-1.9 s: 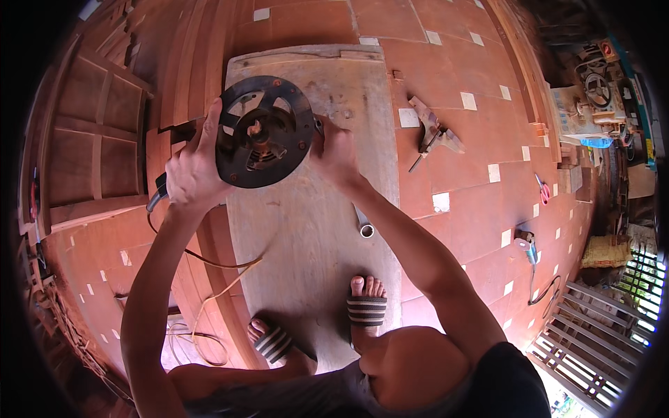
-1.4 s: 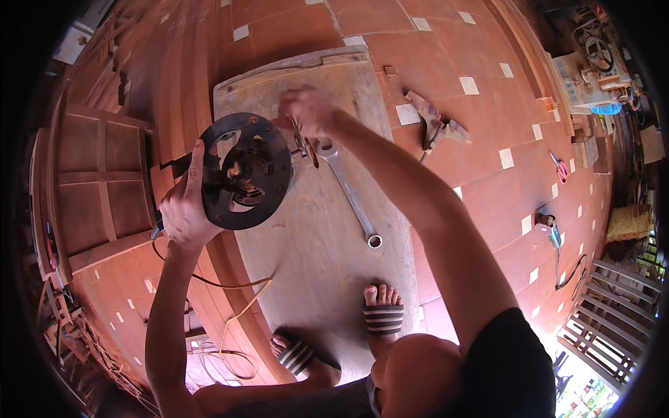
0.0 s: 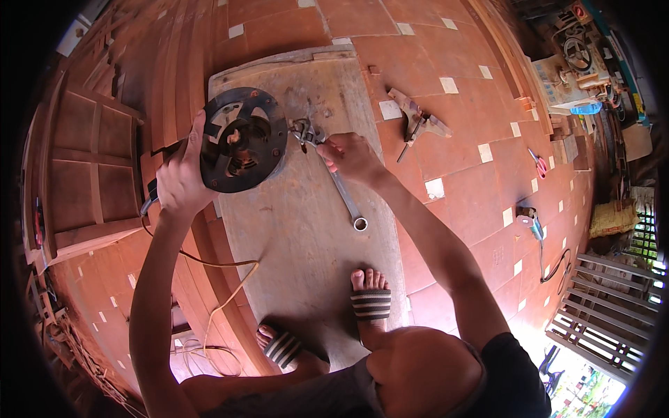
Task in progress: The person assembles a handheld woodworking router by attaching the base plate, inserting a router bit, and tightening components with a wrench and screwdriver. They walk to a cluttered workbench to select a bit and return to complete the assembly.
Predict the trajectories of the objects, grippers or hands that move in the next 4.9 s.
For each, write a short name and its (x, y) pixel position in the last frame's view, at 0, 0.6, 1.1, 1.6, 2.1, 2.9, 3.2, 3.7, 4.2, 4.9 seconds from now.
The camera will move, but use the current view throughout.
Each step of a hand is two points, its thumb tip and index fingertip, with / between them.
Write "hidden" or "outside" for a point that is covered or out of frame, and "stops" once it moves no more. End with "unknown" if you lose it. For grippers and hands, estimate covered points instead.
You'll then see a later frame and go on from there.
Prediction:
blue and silver woodworking router: (239, 142) (237, 143) (239, 143) (240, 142) (242, 147) (283, 206) (276, 209) stops
small adjustable wrench: (317, 140) hidden hidden hidden (339, 152) stops
left hand: (223, 162)/(202, 110) (223, 165)/(199, 110) (226, 163)/(201, 109) (225, 162)/(201, 109) (213, 149)/(200, 103) (255, 181)/(254, 164) (250, 180)/(247, 164) stops
right hand: (322, 152)/(327, 159) (304, 122)/(311, 134) (288, 125)/(292, 131) (288, 164)/(289, 132) (261, 191)/(262, 148) (292, 238)/(296, 229) (318, 197)/(321, 191) (311, 184)/(319, 198) (312, 183)/(322, 202) (311, 187)/(319, 196)

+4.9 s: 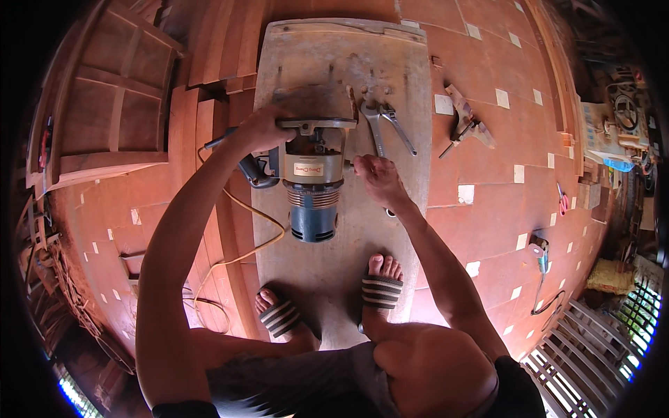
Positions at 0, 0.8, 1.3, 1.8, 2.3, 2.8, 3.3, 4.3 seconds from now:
blue and silver woodworking router: (311, 172) (328, 173) (316, 168) stops
long steel combination wrench: (377, 142) (377, 142) (381, 155) (388, 143) (340, 100) (341, 104) (393, 151) (399, 159)
left hand: (292, 136)/(290, 119) (323, 154)/(304, 128) (346, 149)/(321, 146) (353, 150)/(328, 145) (366, 153)/(339, 144) (354, 152)/(332, 145) (358, 152)/(336, 143) (344, 151)/(327, 142)
right hand: (354, 159)/(358, 170) (367, 164)/(365, 173) (381, 163)/(389, 156) (387, 152)/(390, 158) (345, 114)/(361, 122) (339, 119)/(340, 123) (418, 163)/(431, 168) (402, 164)/(408, 163)

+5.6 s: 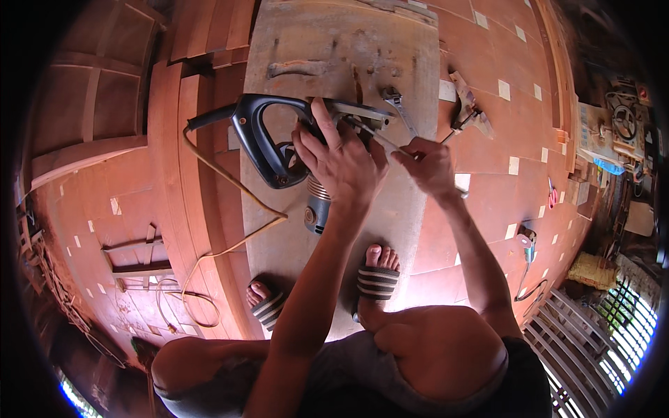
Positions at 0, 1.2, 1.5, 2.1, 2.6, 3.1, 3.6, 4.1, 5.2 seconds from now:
blue and silver woodworking router: (316, 159) (332, 114) (325, 113) (323, 109) (326, 118) (320, 122) (320, 117) (339, 134) (325, 134)
long steel combination wrench: (395, 148) (366, 173) (365, 167) (388, 161) (385, 179) (378, 179) (379, 172) (384, 175) (379, 162)
left hand: (368, 143)/(339, 131) (371, 147)/(363, 127) (366, 138)/(358, 118) (362, 136)/(354, 116) (367, 147)/(359, 123) (365, 149)/(353, 126) (365, 146)/(354, 124) (346, 38)/(313, 43) (332, 40)/(298, 35)
right hand: (397, 155)/(404, 155) (364, 176)/(361, 187) (363, 173)/(361, 183) (389, 164)/(392, 174) (380, 182)/(390, 185) (372, 186)/(378, 188) (379, 176)/(386, 187) (380, 180)/(387, 194) (372, 166)/(377, 180)

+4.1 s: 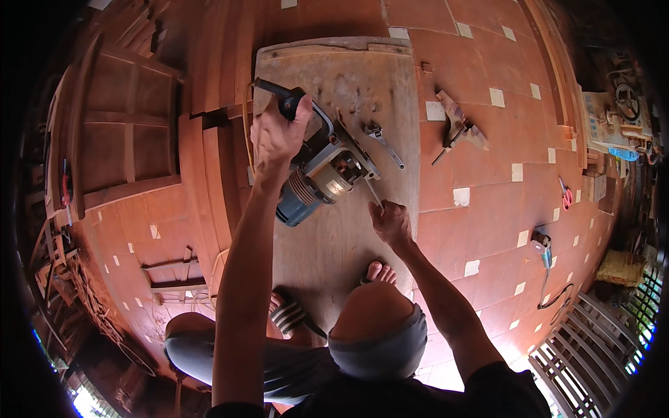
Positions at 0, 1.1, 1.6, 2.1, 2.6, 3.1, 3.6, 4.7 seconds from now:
blue and silver woodworking router: (319, 172) (312, 173) (306, 164) (313, 166) (316, 185) (328, 158) (319, 160) (309, 160)
long steel combination wrench: (376, 198) (373, 186) (374, 187) (384, 188) (392, 193) (380, 189) (369, 189) (377, 198)
left hand: (310, 97)/(291, 101) (301, 99)/(279, 96) (349, 173)/(340, 151) (356, 175)/(346, 158) (323, 95)/(291, 78) (300, 69)/(296, 75) (293, 77)/(293, 85) (349, 177)/(341, 156)
right hand: (372, 202)/(381, 214) (365, 191)/(373, 202) (370, 193)/(380, 206) (378, 194)/(387, 211) (387, 207)/(398, 219) (384, 210)/(399, 227) (374, 215)/(390, 229) (380, 207)/(383, 213)

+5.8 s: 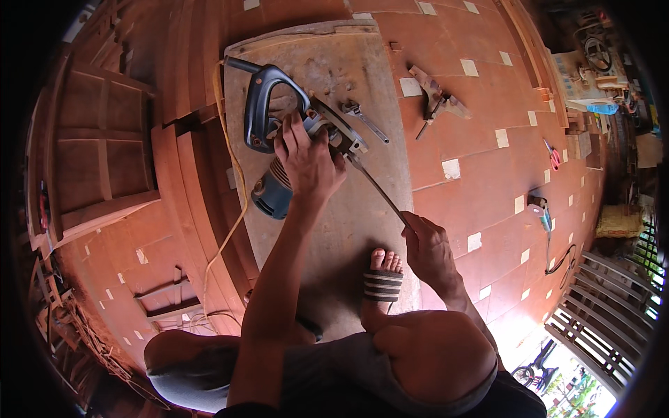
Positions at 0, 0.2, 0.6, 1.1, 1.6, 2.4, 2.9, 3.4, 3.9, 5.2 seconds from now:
long steel combination wrench: (386, 198) (376, 192) (364, 169) (355, 172) (353, 172) (375, 186) (360, 168) (361, 173) (367, 182) hidden
left hand: (337, 155)/(326, 132) (337, 154)/(326, 132) (340, 151)/(327, 134) (339, 155)/(322, 137) (314, 134)/(302, 115) (328, 145)/(317, 125) (337, 151)/(326, 135) (328, 150)/(315, 128) (337, 157)/(324, 136) (337, 149)/(324, 119)
right hand: (408, 230)/(403, 216) (392, 220)/(387, 198) (376, 204)/(373, 188) (364, 211)/(364, 198) (365, 194)/(368, 192) (389, 211)/(392, 213) (376, 205)/(374, 198) (370, 196)/(372, 185) (378, 203)/(381, 201) (329, 145)/(326, 140)

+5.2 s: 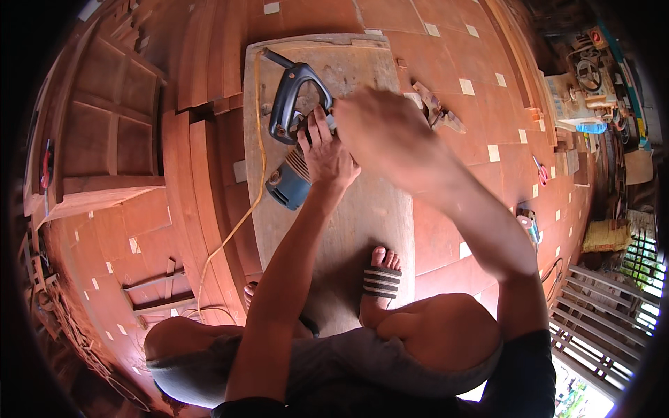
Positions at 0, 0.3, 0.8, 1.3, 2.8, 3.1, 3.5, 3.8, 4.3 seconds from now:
blue and silver woodworking router: (310, 146) (315, 147) (315, 145) (315, 145) (311, 145) (315, 147) (324, 149) (323, 149) (320, 146)
long steel combination wrench: hidden (382, 166) (359, 131) (368, 141) (335, 132) (352, 139) (353, 134) (375, 159) (384, 179)
left hand: (350, 150)/(342, 121) (355, 152)/(344, 128) (353, 147)/(345, 129) (356, 149)/(345, 133) (358, 145)/(344, 121) (354, 151)/(345, 134) (320, 77)/(295, 87) (324, 72)/(294, 83) (311, 71)/(283, 74)
right hand: (362, 134)/(359, 130) (401, 197)/(396, 188) (389, 157)/(381, 149) (392, 162)/(386, 153) (362, 158)/(358, 157) (373, 164)/(371, 161) (365, 164)/(362, 164) (391, 194)/(386, 175) (399, 212)/(400, 198)

